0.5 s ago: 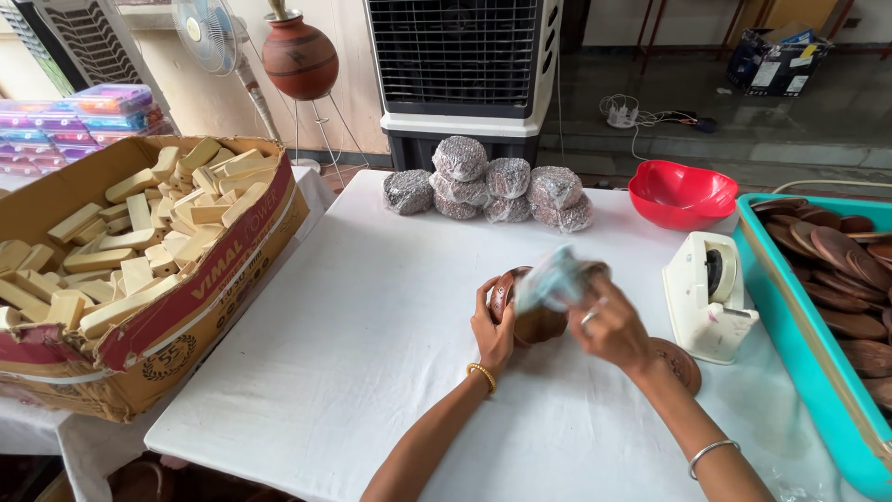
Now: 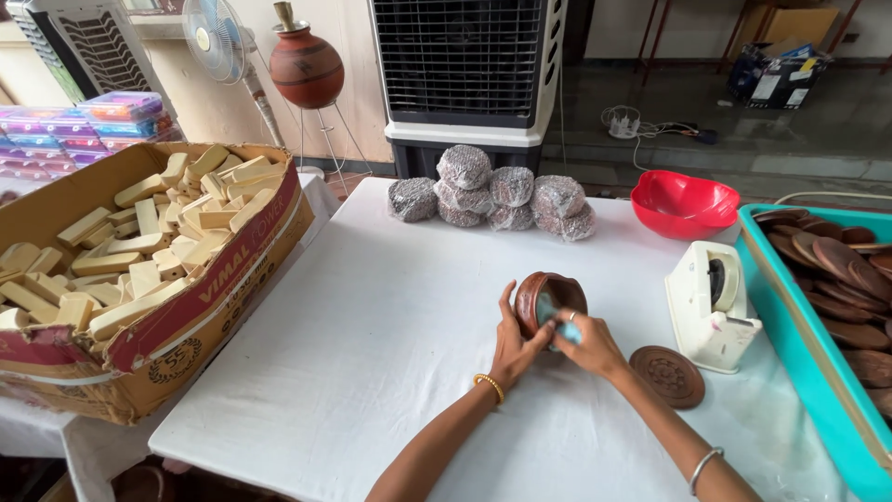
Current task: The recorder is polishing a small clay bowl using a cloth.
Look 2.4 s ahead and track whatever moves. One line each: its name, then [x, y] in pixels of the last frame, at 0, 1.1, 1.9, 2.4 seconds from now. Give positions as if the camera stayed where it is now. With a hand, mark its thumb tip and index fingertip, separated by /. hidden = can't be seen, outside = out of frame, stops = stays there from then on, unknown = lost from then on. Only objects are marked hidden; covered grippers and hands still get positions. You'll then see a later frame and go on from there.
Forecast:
light blue polishing cloth: [559, 321] [557, 312] [558, 313] [543, 339]
left hand: [549, 325]/[513, 277] [522, 318]/[523, 284] stops
right hand: [555, 334]/[556, 322] [570, 342]/[553, 328] [577, 324]/[558, 308] [538, 344]/[531, 328]

